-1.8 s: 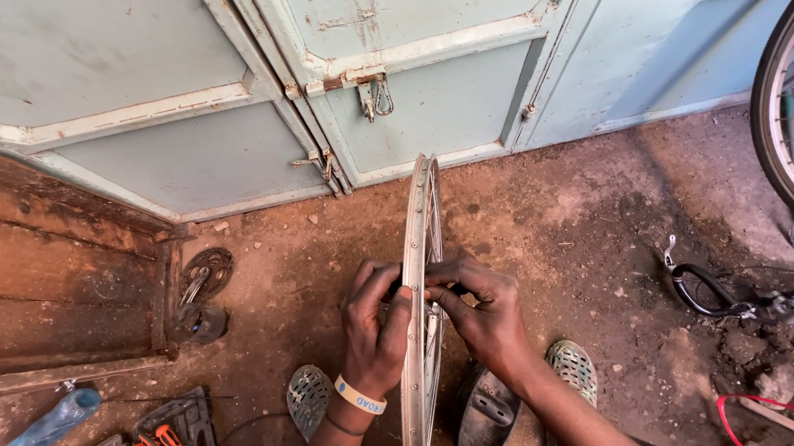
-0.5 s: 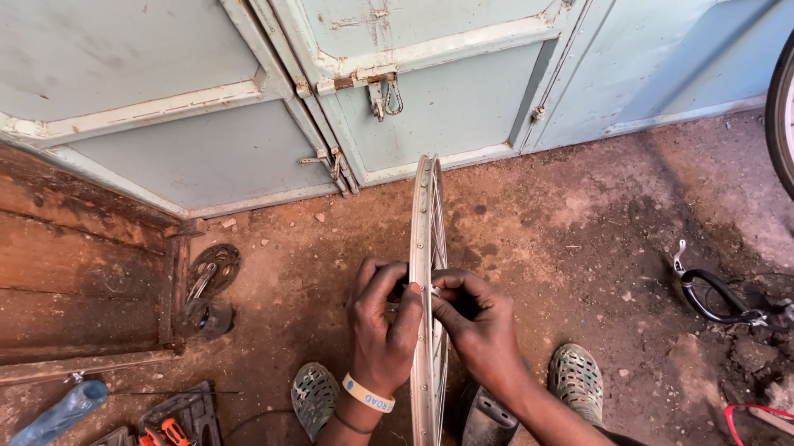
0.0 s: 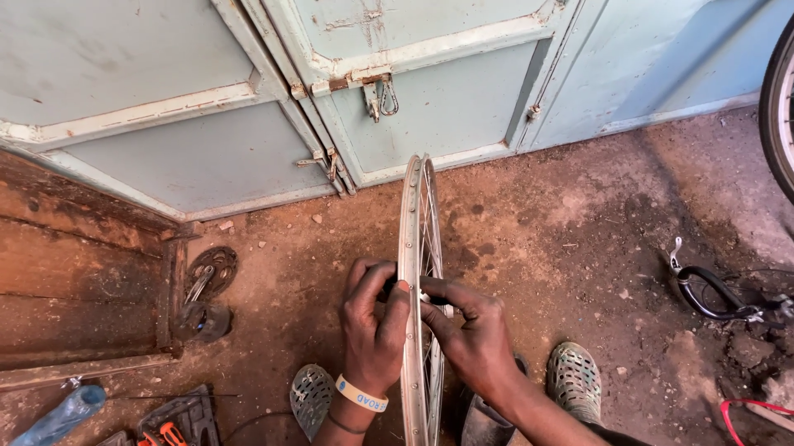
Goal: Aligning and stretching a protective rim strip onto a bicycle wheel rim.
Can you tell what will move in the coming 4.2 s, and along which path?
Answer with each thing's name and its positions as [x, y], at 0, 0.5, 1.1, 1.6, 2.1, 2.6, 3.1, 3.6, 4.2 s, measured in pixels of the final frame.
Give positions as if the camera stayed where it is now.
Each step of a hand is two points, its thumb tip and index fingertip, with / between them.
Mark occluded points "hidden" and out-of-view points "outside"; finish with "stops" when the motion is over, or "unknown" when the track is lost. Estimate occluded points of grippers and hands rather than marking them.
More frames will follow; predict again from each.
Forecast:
silver spoked bicycle wheel without tire: [414, 301] [417, 301] [415, 301] [429, 301] [411, 303] [416, 302] [429, 304] [412, 304] [436, 303]
left hand: [402, 291]/[409, 281] [409, 292]/[411, 284] [404, 288]/[412, 274] [424, 298]/[424, 283] [400, 286]/[405, 277] [409, 283]/[410, 279] [420, 290]/[420, 283] [398, 284]/[404, 280] [425, 289]/[426, 282]
right hand: [421, 312]/[418, 289] [427, 306]/[421, 288] [421, 312]/[428, 305] [422, 303]/[414, 308] [422, 307]/[416, 300] [418, 315]/[430, 286] [421, 312]/[415, 295] [419, 318]/[418, 310] [424, 312]/[413, 293]

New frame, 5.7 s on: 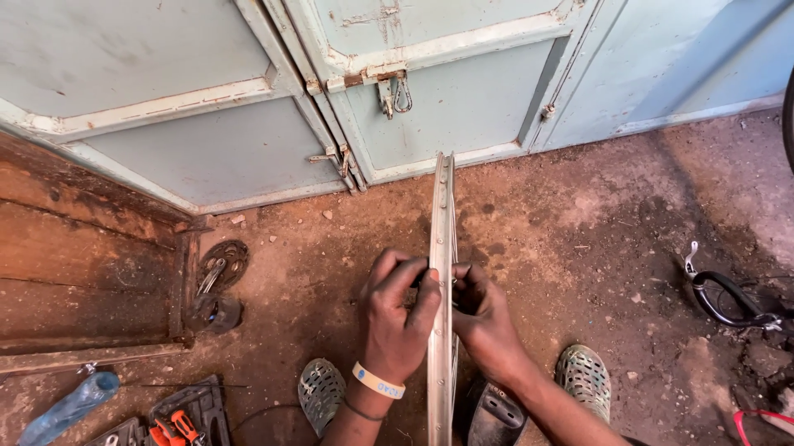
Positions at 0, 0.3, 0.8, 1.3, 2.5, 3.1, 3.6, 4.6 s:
small metal spoke wrench: hidden [441, 286] [461, 264] [464, 262] hidden hidden hidden hidden
left hand: [433, 274]/[435, 273] [419, 275]/[424, 271] [429, 292]/[428, 277] [444, 301]/[443, 282] [446, 305]/[441, 293] [434, 303]/[430, 295] [436, 303]/[429, 293] [445, 310]/[438, 304]
right hand: [438, 310]/[438, 287] [437, 296]/[435, 287] [460, 276]/[457, 277] [459, 272]/[455, 264] [454, 278]/[446, 261] [445, 290]/[435, 268] [454, 280]/[437, 272] [453, 291]/[435, 273]

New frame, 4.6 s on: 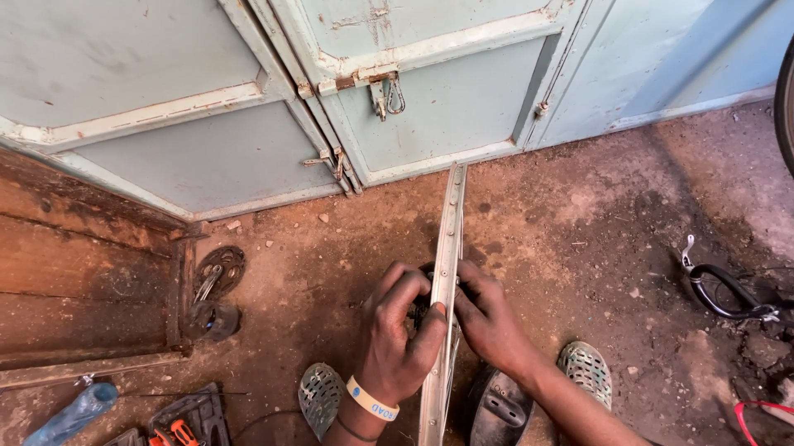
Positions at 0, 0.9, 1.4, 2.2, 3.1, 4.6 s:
left hand: [438, 313]/[430, 307] [426, 305]/[423, 265] [444, 307]/[434, 274] [420, 303]/[420, 267] [441, 301]/[429, 275] [436, 295]/[423, 273]
right hand: [447, 292]/[429, 274] [435, 298]/[438, 298] [435, 301]/[430, 269] [435, 297]/[437, 291] [429, 302]/[430, 269] [426, 300]/[428, 273]

